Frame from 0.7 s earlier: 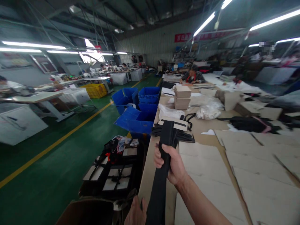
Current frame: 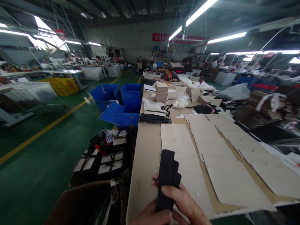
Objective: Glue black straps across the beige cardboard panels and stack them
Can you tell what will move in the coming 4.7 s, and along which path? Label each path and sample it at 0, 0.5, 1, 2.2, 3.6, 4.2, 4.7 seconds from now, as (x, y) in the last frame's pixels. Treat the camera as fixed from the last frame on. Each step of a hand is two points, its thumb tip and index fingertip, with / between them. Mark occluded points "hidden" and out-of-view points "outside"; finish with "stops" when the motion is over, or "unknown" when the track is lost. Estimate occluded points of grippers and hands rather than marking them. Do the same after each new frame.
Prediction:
bundle of black straps: (167, 184) (204, 208) (225, 181) (232, 164) (210, 170) (211, 171) (209, 179)
bundle of black straps: hidden hidden (245, 182) (259, 178) (245, 194) (242, 184) (253, 192)
left hand: (170, 216)/(177, 209) outside (234, 203)/(223, 198) (251, 173)/(241, 176) (227, 179)/(218, 175) (228, 179)/(218, 174) (212, 167)/(213, 171)
right hand: (163, 188)/(157, 178) (217, 202)/(214, 170) (268, 181)/(275, 182) (263, 165)/(257, 162) (241, 174)/(237, 178) (241, 173)/(234, 170) (257, 174)/(251, 171)

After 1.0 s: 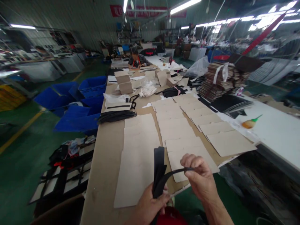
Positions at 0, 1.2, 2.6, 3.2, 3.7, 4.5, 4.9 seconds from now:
bundle of black straps: (159, 178) (176, 152) (153, 166) (155, 166) (153, 175) (169, 183) (165, 186)
bundle of black straps: (177, 172) (196, 159) (182, 180) (177, 174) (190, 175) (187, 190) (182, 192)
left hand: (168, 196)/(165, 190) (189, 157)/(184, 160) (166, 171)/(162, 168) (168, 171)/(164, 165) (157, 161)/(159, 164) (179, 199)/(184, 197) (173, 196)/(175, 194)
right hand: (187, 171)/(193, 170) (201, 145)/(199, 142) (181, 161)/(180, 165) (177, 162)/(175, 159) (195, 155)/(193, 153) (191, 160)/(189, 154) (187, 160)/(184, 155)

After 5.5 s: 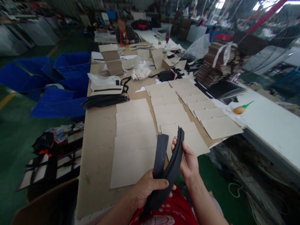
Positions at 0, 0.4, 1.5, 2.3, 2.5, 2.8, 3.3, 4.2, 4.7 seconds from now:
bundle of black straps: (158, 167) (156, 169) (191, 136) hidden hidden hidden (179, 125) (153, 150) (142, 158)
bundle of black straps: (172, 169) (170, 165) (206, 133) (204, 125) (211, 120) (228, 105) (205, 81) hidden hidden
left hand: (170, 183)/(172, 178) (169, 195)/(170, 183) (206, 145)/(201, 145) unknown
right hand: (180, 143)/(176, 137) (179, 144)/(171, 140) (212, 128)/(201, 121) (206, 125)/(199, 126) (213, 118)/(207, 121) (221, 99)/(219, 98) (208, 85)/(206, 84) (159, 133)/(155, 128) (145, 151)/(139, 143)

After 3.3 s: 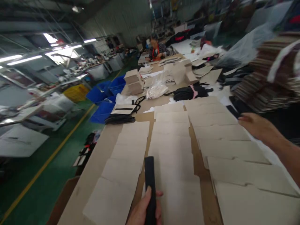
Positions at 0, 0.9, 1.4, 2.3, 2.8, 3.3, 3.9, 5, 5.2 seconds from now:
bundle of black straps: (150, 187) (89, 221) (79, 222) outside (79, 198) (89, 192) (93, 191) (86, 202) (91, 193)
black strap: hidden hidden hidden outside (94, 217) (104, 209) (107, 208) (104, 213) (105, 211)
left hand: (150, 188)/(159, 195) (86, 222)/outside outside outside (76, 210)/(80, 210) (88, 202)/(92, 200) (92, 200)/(95, 197) (82, 211)/(85, 209) (89, 203)/(91, 201)
right hand: (239, 121)/(240, 118) (99, 201)/(110, 185) (81, 217)/(86, 199) outside (112, 224)/outside (120, 218)/(126, 217) (122, 218)/(128, 216) (121, 217)/(129, 215) (120, 217)/(128, 215)

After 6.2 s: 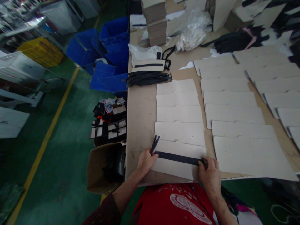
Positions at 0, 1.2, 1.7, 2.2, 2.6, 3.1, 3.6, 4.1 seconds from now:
bundle of black straps: (154, 148) hidden hidden (152, 148) (137, 161) (159, 164) (160, 158) (154, 133)
black strap: (179, 158) hidden hidden (175, 161) (159, 170) (170, 172) stops
beige cardboard panel: (179, 159) hidden hidden (174, 162) (160, 170) (162, 173) stops
black strap: hidden hidden hidden hidden hidden hidden (176, 158) (179, 140)

